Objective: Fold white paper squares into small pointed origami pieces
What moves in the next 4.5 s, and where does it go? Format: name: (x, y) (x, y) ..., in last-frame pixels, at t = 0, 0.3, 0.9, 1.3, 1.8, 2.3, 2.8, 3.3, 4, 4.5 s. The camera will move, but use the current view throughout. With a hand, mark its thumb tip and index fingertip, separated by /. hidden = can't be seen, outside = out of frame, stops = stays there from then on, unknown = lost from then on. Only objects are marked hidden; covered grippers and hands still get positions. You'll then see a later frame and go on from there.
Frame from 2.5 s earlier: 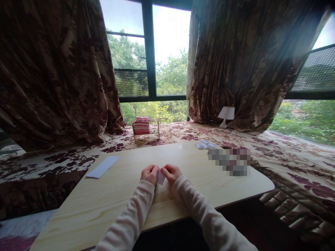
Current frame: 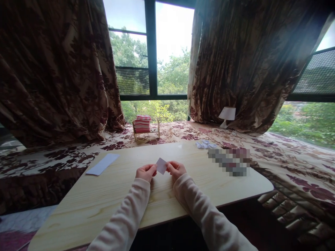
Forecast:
left hand: (158, 164)/(158, 167) (160, 166)/(160, 169) (163, 167)/(163, 172) (156, 164)/(155, 170) (159, 169)/(159, 166) (160, 171)/(163, 165) (161, 169)/(161, 162) (158, 164)/(157, 164) (160, 165)/(158, 166) (160, 167)/(159, 166)
right hand: (166, 162)/(164, 166) (166, 162)/(165, 166) (166, 162)/(167, 169) (171, 159)/(167, 163) (164, 169)/(163, 162) (166, 164)/(163, 165) (168, 162)/(165, 166) (162, 170)/(160, 164) (160, 176)/(159, 176) (168, 161)/(166, 163)

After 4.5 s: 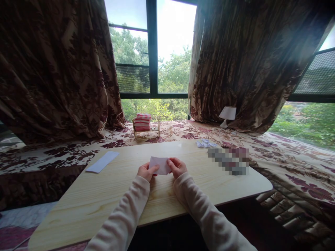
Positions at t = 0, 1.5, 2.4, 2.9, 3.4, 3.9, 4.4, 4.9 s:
white origami paper: (160, 166) (164, 172) (163, 174) (162, 173) (165, 200) (164, 200) (162, 201) (160, 204)
left hand: (160, 165)/(159, 164) (161, 166)/(161, 162) (161, 167)/(163, 163) (158, 163)/(158, 163) (157, 187)/(156, 194) (158, 186)/(155, 191) (154, 187)/(152, 192) (155, 188)/(155, 191)
right hand: (168, 160)/(166, 161) (168, 160)/(165, 159) (165, 166)/(162, 161) (163, 166)/(161, 161) (168, 187)/(168, 188) (166, 186)/(168, 189) (167, 189)/(166, 190) (164, 192)/(162, 190)

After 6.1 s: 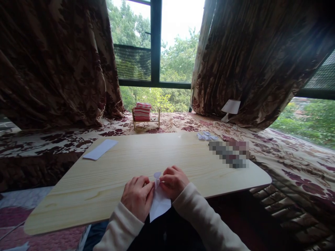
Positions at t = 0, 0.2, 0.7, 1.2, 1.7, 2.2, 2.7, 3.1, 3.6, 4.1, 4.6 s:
left hand: (152, 187)/(156, 186) (153, 187)/(156, 186) (156, 188)/(155, 187) (153, 186)/(154, 186) (154, 187)/(156, 186) (152, 189)/(156, 186) (145, 192)/(156, 186) (143, 198)/(155, 188) (145, 199)/(156, 189) (141, 195)/(154, 189) (161, 209)/(160, 190)
right hand: (161, 183)/(158, 182) (160, 185)/(157, 184) (160, 182)/(157, 184) (159, 185)/(157, 186) (160, 184)/(155, 185) (163, 190)/(157, 188) (164, 189)/(156, 185) (161, 192)/(157, 185) (162, 192)/(157, 186) (162, 190)/(156, 186) (162, 194)/(156, 185)

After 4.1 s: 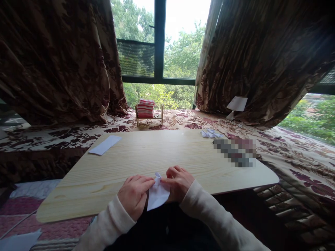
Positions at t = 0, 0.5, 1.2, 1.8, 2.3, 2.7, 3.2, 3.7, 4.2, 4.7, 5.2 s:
white origami paper: (158, 192) (161, 193) (161, 193) (165, 195) (163, 194) (160, 194) (162, 192) (161, 192) (160, 193) (162, 196) (161, 197)
left hand: (145, 189)/(158, 184) (165, 204)/(164, 185) (151, 187)/(157, 184) (159, 198)/(165, 187) (156, 197)/(162, 186) (152, 183)/(156, 179) (157, 180)/(158, 181) (154, 179)/(155, 184) (155, 187)/(158, 183) (158, 192)/(162, 183) (156, 195)/(161, 183)
right hand: (165, 186)/(160, 181) (166, 189)/(159, 181) (164, 191)/(160, 182) (168, 187)/(164, 184) (173, 188)/(167, 184) (172, 187)/(166, 184) (172, 187)/(166, 184) (171, 186)/(167, 184) (164, 187)/(160, 184) (163, 187)/(158, 184) (165, 178)/(155, 175)

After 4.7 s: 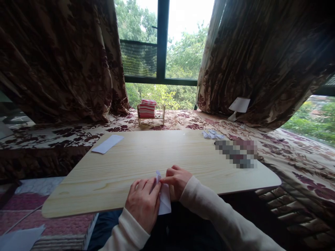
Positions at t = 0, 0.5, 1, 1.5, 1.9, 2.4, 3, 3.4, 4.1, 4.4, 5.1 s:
left hand: (159, 191)/(163, 182) (157, 194)/(162, 183) (156, 193)/(162, 183) (159, 194)/(160, 182) (159, 194)/(161, 182) (159, 196)/(161, 183) stops
right hand: (164, 187)/(159, 184) (166, 177)/(156, 175) (164, 177)/(160, 179) (164, 186)/(154, 181) (164, 185)/(155, 177) (159, 183)/(155, 178) (160, 184)/(156, 181) (157, 182)/(153, 180) (158, 182)/(154, 182) (160, 190)/(153, 186) (160, 182)/(152, 179)

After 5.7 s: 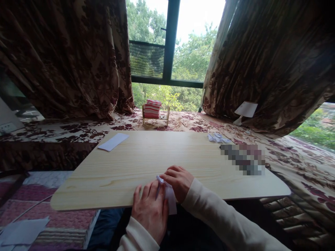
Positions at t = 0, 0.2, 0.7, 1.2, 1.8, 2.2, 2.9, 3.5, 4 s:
left hand: (164, 198)/(166, 184) (164, 197)/(166, 183) (166, 197)/(167, 183) (166, 199)/(168, 184) (167, 197)/(168, 184) (168, 197)/(169, 184) (168, 197)/(169, 184) (159, 188)/(164, 181) (159, 188)/(162, 182)
right hand: (165, 185)/(159, 181) (164, 184)/(160, 183) (173, 182)/(164, 181) (166, 180)/(163, 178) (175, 181)/(166, 177) (173, 183)/(168, 183) (169, 185)/(167, 184) (170, 185)/(168, 186) (174, 187)/(171, 177)

